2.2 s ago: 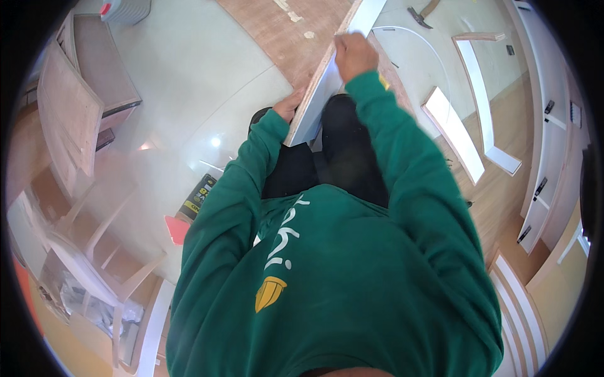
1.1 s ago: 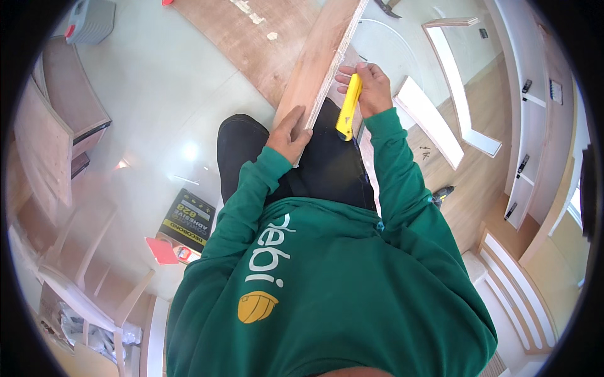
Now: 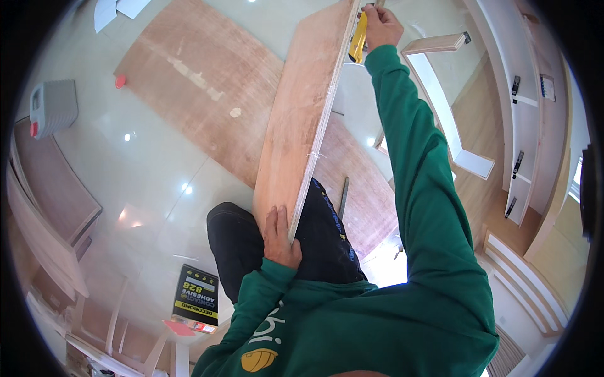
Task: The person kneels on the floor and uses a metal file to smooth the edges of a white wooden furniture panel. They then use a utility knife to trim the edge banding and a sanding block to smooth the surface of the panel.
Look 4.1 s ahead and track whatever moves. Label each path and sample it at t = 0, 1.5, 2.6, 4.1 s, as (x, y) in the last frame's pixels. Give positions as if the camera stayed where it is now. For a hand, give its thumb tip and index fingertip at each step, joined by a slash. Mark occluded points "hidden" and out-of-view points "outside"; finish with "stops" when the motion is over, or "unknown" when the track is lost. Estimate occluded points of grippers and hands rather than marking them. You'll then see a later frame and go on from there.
white laminated plywood panel: (304, 108) (250, 106) (238, 105) (240, 103)
yellow utility knife: (360, 36) (310, 37) (278, 99) hidden
left hand: (292, 238)/(281, 207) (253, 198)/(231, 173) (241, 176)/(230, 163) (232, 207)/(233, 187)
right hand: (366, 8)/(365, 7) (313, 1)/(304, 6) (276, 82)/(266, 86) outside

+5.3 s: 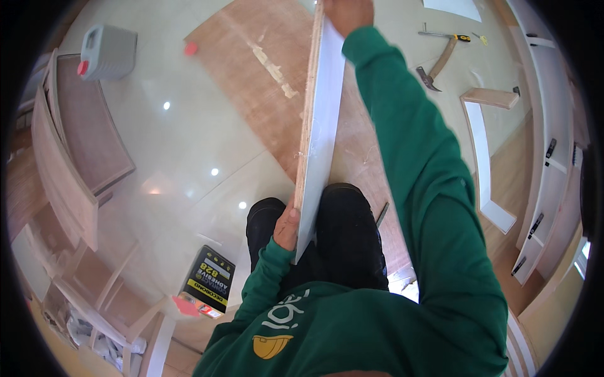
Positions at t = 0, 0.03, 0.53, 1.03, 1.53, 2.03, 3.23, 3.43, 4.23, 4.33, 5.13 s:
white laminated plywood panel: (319, 118) (320, 115) (321, 125) (319, 117) (316, 125) (311, 142) (350, 156) (350, 152) (341, 150) stops
yellow utility knife: hidden hidden hidden (360, 174) (350, 194) (341, 212) (396, 243) (391, 232) (363, 223) (356, 217) (353, 197)
left hand: (295, 207)/(302, 187) (295, 210)/(302, 189) (303, 207)/(305, 186) (292, 200)/(302, 179) (296, 204)/(305, 186) (269, 190)/(300, 176) (338, 229)/(330, 205) (333, 230)/(324, 207) (326, 224)/(314, 206) stops
right hand: (322, 6)/(319, 4) outside (327, 20)/(329, 23) (310, 156)/(304, 147) (315, 16)/(316, 18) (304, 223)/(300, 218) (399, 221)/(402, 217) (390, 220)/(397, 213) (360, 227)/(367, 208) (353, 223)/(359, 206) (352, 201)/(356, 188)

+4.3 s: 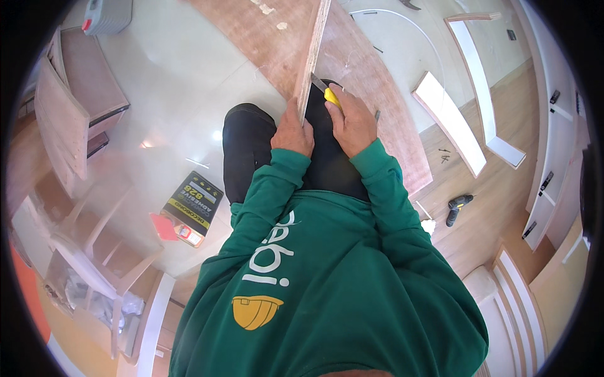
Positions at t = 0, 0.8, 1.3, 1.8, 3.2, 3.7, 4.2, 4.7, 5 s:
white laminated plywood panel: (314, 40) (315, 43) (314, 38) (317, 34) (313, 29) (315, 20) (319, 18) (322, 18) (316, 17)
yellow utility knife: (333, 98) (328, 79) (325, 70) (333, 57) outside outside outside outside outside
left hand: (306, 121)/(292, 99) (307, 121)/(293, 101) (304, 123)/(292, 102) (305, 123)/(293, 101) (306, 128)/(293, 106) (307, 133)/(293, 110) (308, 138)/(293, 114) stops
right hand: (331, 105)/(334, 86) (328, 84)/(330, 68) (326, 77)/(327, 60) (329, 64)/(330, 47) outside outside outside outside outside

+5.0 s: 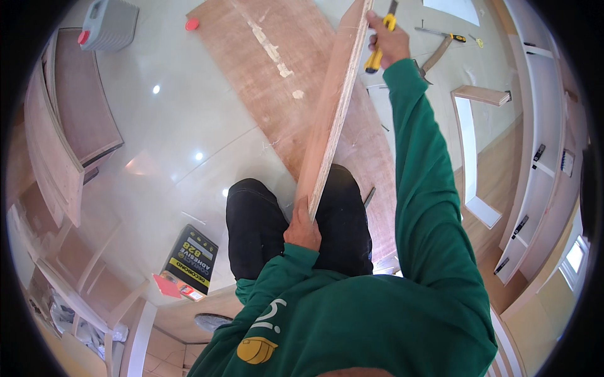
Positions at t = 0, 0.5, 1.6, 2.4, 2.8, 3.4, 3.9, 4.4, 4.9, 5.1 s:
white laminated plywood panel: (337, 94) (341, 89) (333, 139) (336, 146) (335, 147) (336, 148) (333, 144) (333, 147) (335, 143) (332, 147)
yellow utility knife: (382, 40) (365, 122) (339, 223) (343, 219) (344, 228) (337, 235) (337, 230) (337, 226) (334, 221) (333, 221)
left hand: (313, 222)/(302, 199) (320, 196)/(312, 170) (324, 206)/(314, 183) (332, 203)/(323, 180) (325, 200)/(320, 179) (329, 202)/(321, 179) (327, 202)/(316, 176) stops
right hand: (369, 18)/(370, 22) (348, 108)/(350, 104) (331, 227)/(339, 207) (328, 219)/(333, 209) (335, 229)/(344, 215) (329, 236)/(338, 226) (329, 232)/(337, 221) (330, 228)/(336, 218) (329, 223)/(332, 212) (326, 224)/(330, 213)

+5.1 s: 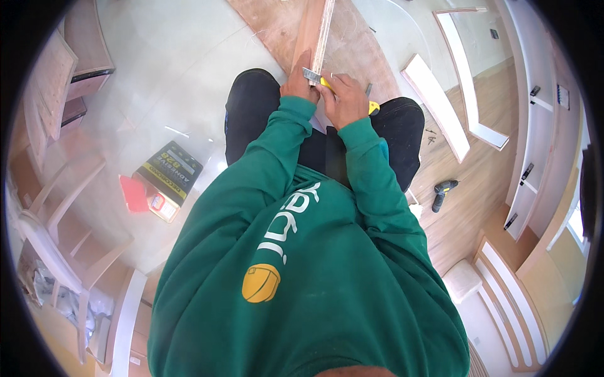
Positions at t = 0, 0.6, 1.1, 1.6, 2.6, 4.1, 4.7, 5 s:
yellow utility knife: (328, 84) (331, 71) (326, 84) (330, 69) (338, 48) (335, 36) (335, 35) (338, 27)
right hand: (320, 89)/(324, 75) (324, 79)/(327, 66) (318, 89)/(320, 74) (322, 75)/(323, 62) (325, 48)/(328, 38) (327, 36)/(328, 26) (327, 33)/(328, 22) (326, 26)/(330, 17)

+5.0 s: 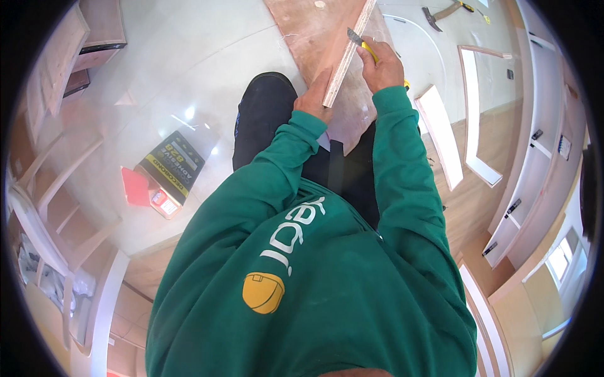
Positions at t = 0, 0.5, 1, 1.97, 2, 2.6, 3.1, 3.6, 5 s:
yellow utility knife: (370, 52) (371, 52) (392, 15) (410, 8) (411, 7) hidden hidden (367, 115) (349, 123)
left hand: (328, 98)/(327, 68) (331, 101)/(330, 69) (331, 106)/(330, 70) (339, 108)/(339, 81) (339, 107)/(339, 80) (342, 111)/(343, 77) (336, 112)/(340, 77) (331, 103)/(320, 72) (318, 95)/(313, 67)
right hand: (359, 48)/(364, 39) (364, 49)/(367, 39) (379, 13)/(384, 6) outside outside (382, 20)/(383, 19) (396, 2)/(399, 2) (332, 101)/(332, 91) (324, 114)/(320, 104)

